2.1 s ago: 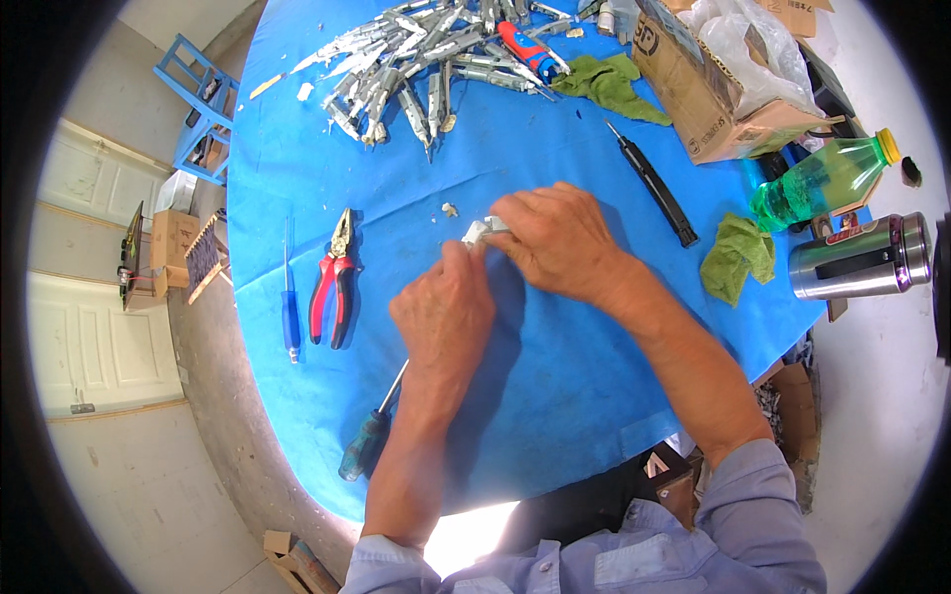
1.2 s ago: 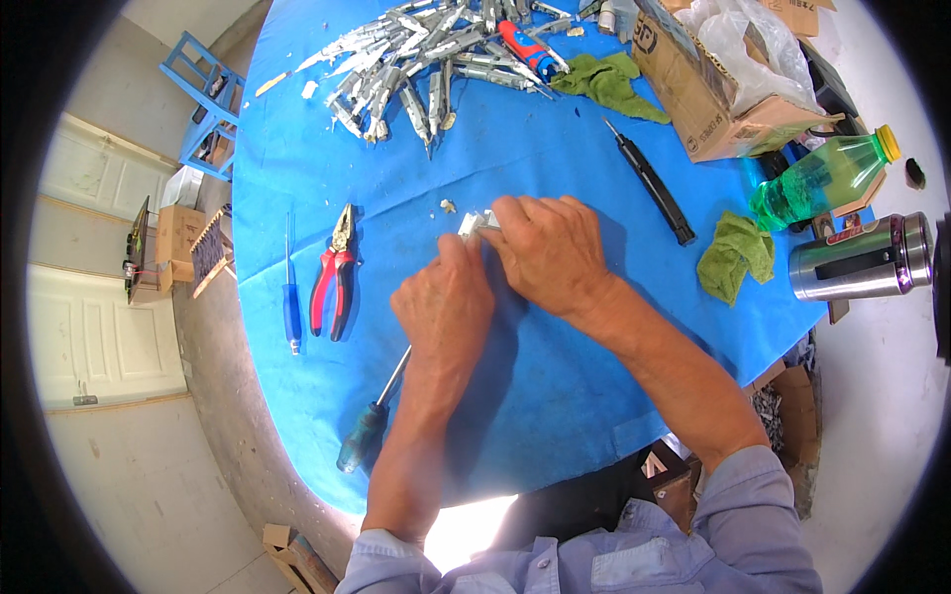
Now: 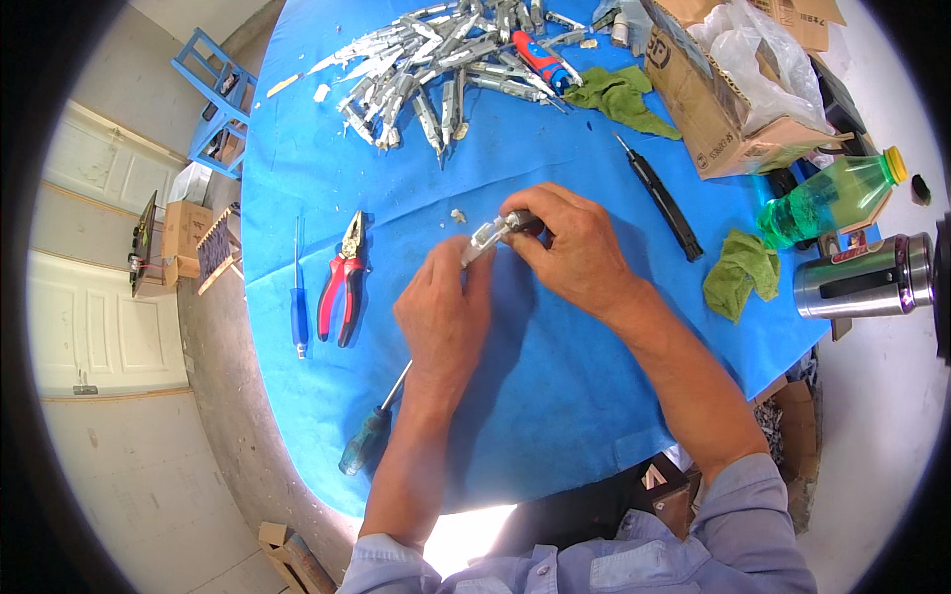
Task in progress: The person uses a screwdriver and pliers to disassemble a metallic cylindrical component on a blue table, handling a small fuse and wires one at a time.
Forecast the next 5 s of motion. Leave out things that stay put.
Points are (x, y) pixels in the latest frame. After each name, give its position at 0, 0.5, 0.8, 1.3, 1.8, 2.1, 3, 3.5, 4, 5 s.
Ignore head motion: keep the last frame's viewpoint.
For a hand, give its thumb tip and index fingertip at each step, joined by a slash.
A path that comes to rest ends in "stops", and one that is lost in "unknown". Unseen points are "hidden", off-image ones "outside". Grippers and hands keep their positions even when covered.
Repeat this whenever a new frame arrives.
two-pronged metal cylinder: (517, 221) (513, 232) (508, 242) (501, 236) (509, 229) (532, 207) (536, 193) (529, 197) (518, 207) (508, 213)
tapered metal piece with white end: (480, 242) (480, 245) (478, 252) (480, 245) (473, 239) (423, 239) stops
left hand: (484, 250)/(466, 245) (486, 256)/(471, 237) (484, 260)/(472, 245) (487, 251)/(476, 257) (482, 246)/(477, 261) (438, 238)/(433, 239) (435, 241)/(418, 225) stops
right hand: (516, 233)/(508, 209) (512, 239)/(507, 222) (509, 252)/(506, 236) (505, 244)/(499, 225) (505, 237)/(507, 219) (512, 214)/(524, 199) (538, 189)/(507, 189) (531, 201)/(512, 201) (516, 212)/(501, 211) (517, 207)/(491, 216)

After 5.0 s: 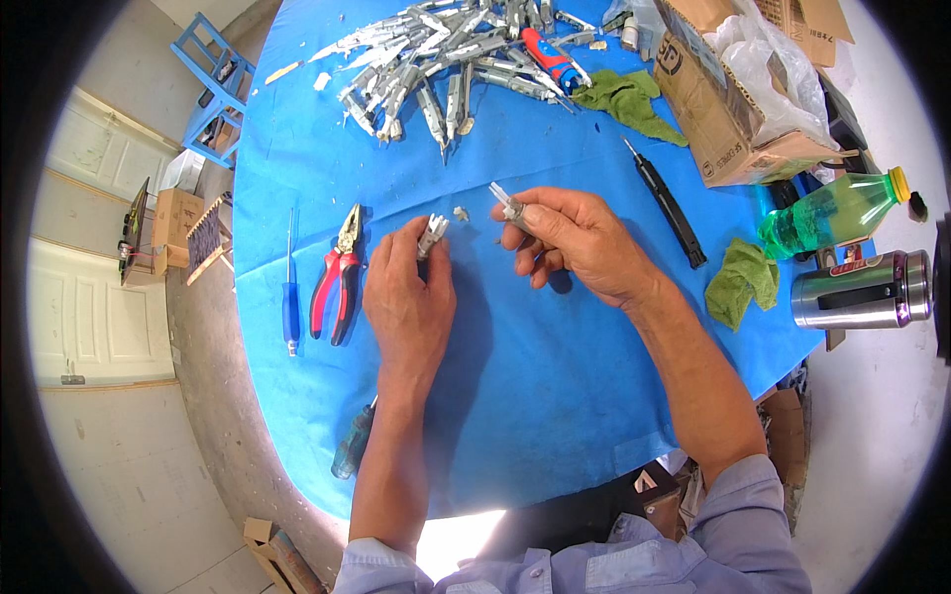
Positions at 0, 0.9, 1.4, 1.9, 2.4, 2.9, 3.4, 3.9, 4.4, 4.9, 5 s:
teal-handled screwdriver: (369, 407) (369, 407) (369, 407) (369, 407) (376, 407) (378, 410) (380, 409) (377, 503) (400, 547) (397, 553) (397, 556)
two-pronged metal cylinder: (514, 212) (509, 214) (510, 198) (511, 196) (507, 227) (513, 357) (518, 406) (517, 409) (516, 418) stops
left hand: (437, 243)/(422, 222) (434, 245)/(420, 220) (425, 244)/(409, 223) (420, 330)/(407, 309) (378, 432)/(353, 420) (380, 425)/(356, 414) (379, 424)/(358, 412) (369, 513)/(348, 500) (380, 550)/(365, 543) (365, 548)/(354, 543) (365, 550)/(354, 544)
right hand: (524, 207)/(495, 215) (512, 228)/(499, 217) (496, 213)/(493, 193) (497, 209)/(497, 185) (506, 236)/(500, 211) (511, 366)/(508, 345) (516, 418)/(516, 403) (521, 421)/(518, 410) (521, 426)/(515, 417) stops

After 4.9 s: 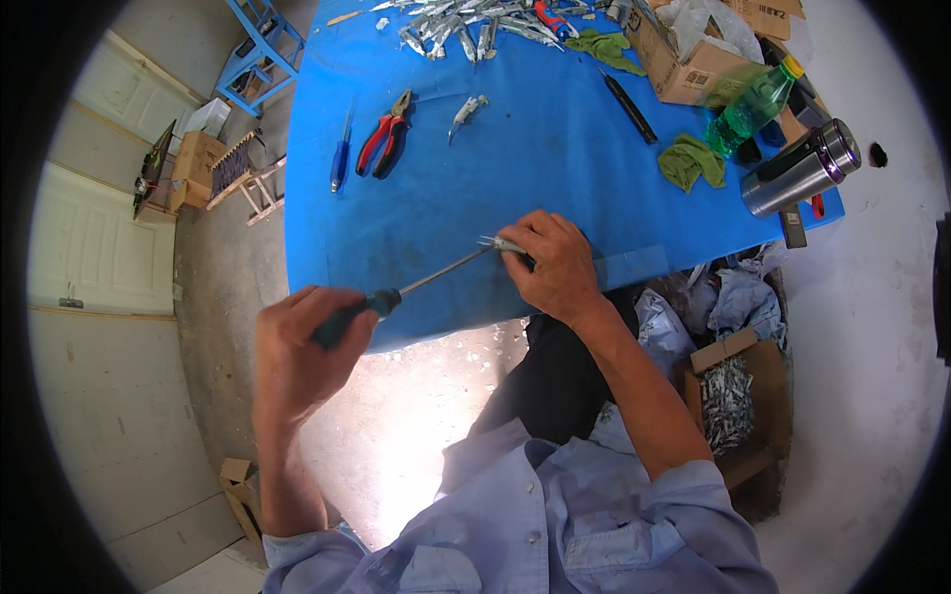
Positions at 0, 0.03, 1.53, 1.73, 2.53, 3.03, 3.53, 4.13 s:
teal-handled screwdriver: (398, 294) (398, 291) hidden hidden (432, 216) (464, 213) (513, 174) (534, 173)
left hand: (363, 317)/(355, 304) (364, 314)/(357, 300) (527, 201)/(464, 143) (553, 197)/(493, 139) (374, 223)/(381, 230) (404, 252)/(398, 248) (390, 181)/(373, 172) (402, 153)/(374, 140)
right hand: (514, 251)/(508, 238) (514, 251)/(508, 238) (383, 261)/(389, 191) (395, 235)/(403, 185) (387, 211)/(415, 194) (405, 194)/(439, 193) (440, 155)/(475, 163) (464, 149)/(493, 164)

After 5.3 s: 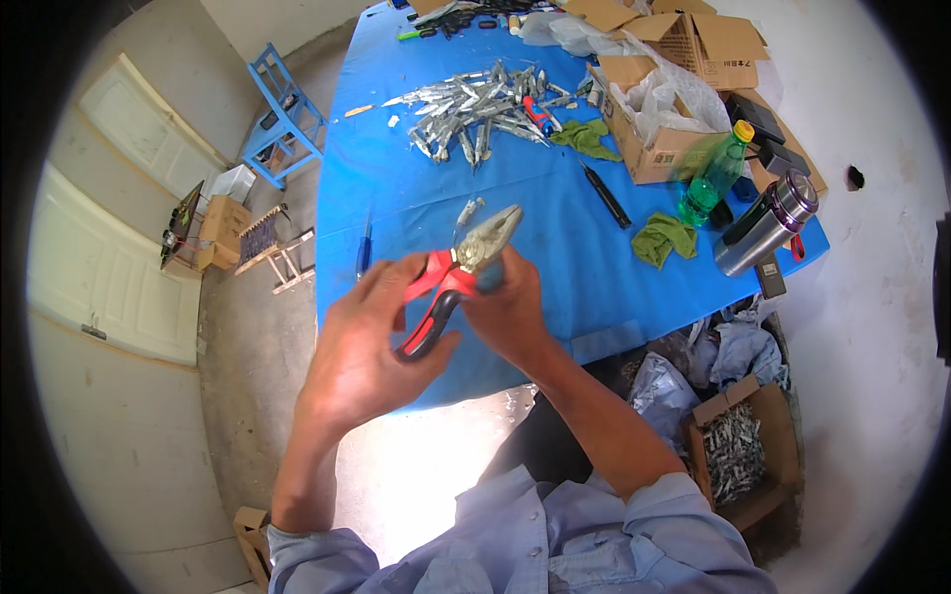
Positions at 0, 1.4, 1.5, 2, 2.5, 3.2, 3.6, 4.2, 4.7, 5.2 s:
teal-handled screwdriver: (490, 278) (494, 276) (496, 270) (537, 289) (569, 294) (582, 326) (526, 373) (546, 397) (563, 396) (561, 398)
red and black pliers: (450, 279) (381, 232) (374, 229) (407, 329) stops
two-pronged metal cylinder: hidden hidden hidden (506, 319) (493, 325) (481, 329) (496, 355) (529, 357) stops
left hand: (436, 335)/(419, 258) (369, 301)/(356, 237) (363, 296)/(350, 235) (416, 355)/(397, 328) (449, 354)/(424, 333) (457, 344)/(454, 332) (458, 360)/(456, 343) (486, 368)/(493, 363) (472, 365)/(495, 367) (485, 376)/(488, 365)
right hand: (449, 265)/(462, 254) (449, 264)/(474, 271) (453, 261)/(476, 270) (534, 227)/(542, 243) (617, 231)/(613, 259) (633, 268)/(628, 297) (496, 383)/(500, 353) (508, 391)/(515, 368) (516, 396)/(518, 379) (522, 381)/(520, 379)

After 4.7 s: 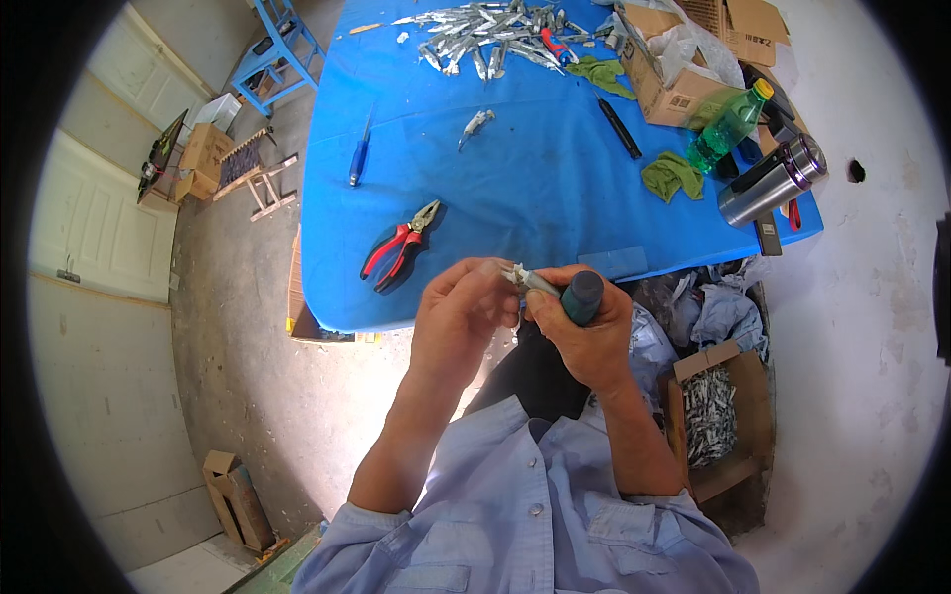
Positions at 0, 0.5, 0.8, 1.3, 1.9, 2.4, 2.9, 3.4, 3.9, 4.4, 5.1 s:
teal-handled screwdriver: (580, 303) (575, 308) (572, 303) (568, 312) (564, 305) (571, 289) (562, 289) (556, 302) (588, 258) (573, 199) (566, 187)
two-pronged metal cylinder: (532, 279) (529, 278) (527, 276) (539, 255) (537, 268) (530, 269) (519, 268) (516, 283) (465, 264) (463, 274) (481, 275)
left hand: (481, 262)/(506, 268) (494, 277)/(500, 262) (494, 283)/(496, 273) (455, 268)/(447, 252) (429, 266)/(417, 254) (482, 269)/(478, 248) (488, 266)/(489, 254) (482, 275)/(484, 266) (435, 260)/(438, 258) (442, 261)/(446, 264) (461, 254)/(459, 255)
right hand: (529, 299)/(532, 280) (534, 285)/(530, 284) (529, 285)/(531, 280) (549, 265)/(545, 260) (538, 286)/(543, 256) (531, 284)/(535, 258) (520, 283)/(525, 255) (520, 295)/(522, 274) (599, 195)/(595, 197) (551, 155)/(568, 142) (476, 293)/(482, 262)

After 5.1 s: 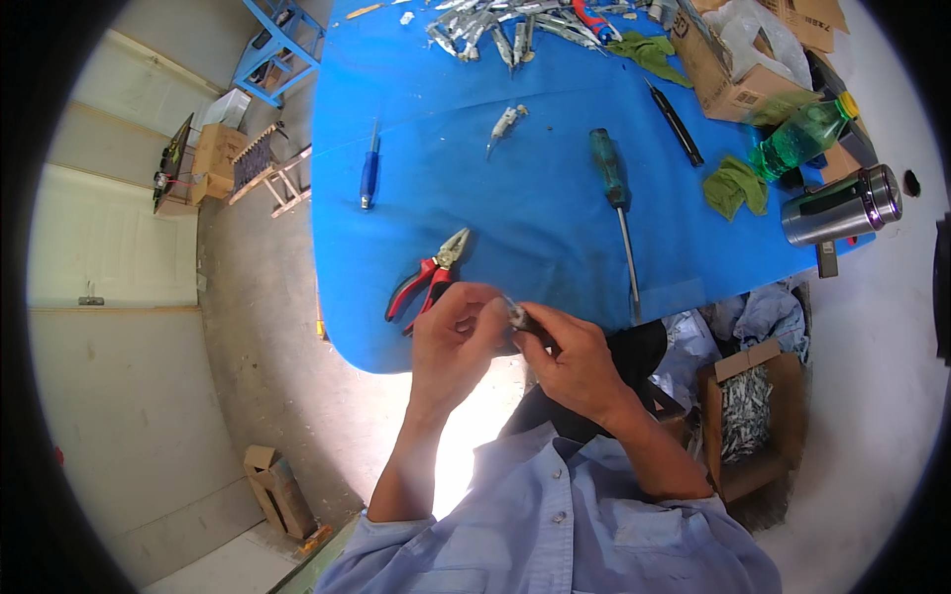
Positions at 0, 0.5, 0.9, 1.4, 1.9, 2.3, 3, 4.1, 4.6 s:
red and black pliers: (434, 272) (432, 271) (418, 286) (534, 390) (560, 418) (562, 419) (575, 411) (563, 416) (565, 411)
two-pronged metal cylinder: (523, 321) (578, 330) (593, 352) (628, 384) (638, 398) (630, 399) (630, 390) (640, 396) (635, 401)
left hand: (499, 300)/(496, 298) (445, 308)/(411, 272) (421, 309)/(411, 302) (549, 445)/(551, 396) (567, 448)/(574, 422) (566, 453)/(573, 415) (589, 451)/(587, 421) (570, 454)/(575, 420) (568, 442)/(571, 413)
right hand: (518, 340)/(524, 302) (584, 334)/(563, 326) (597, 367)/(586, 335) (625, 394)/(638, 363) (635, 407)/(648, 379) (629, 409)/(638, 382) (630, 407)/(629, 380) (634, 407)/(648, 383) (629, 409)/(648, 386)

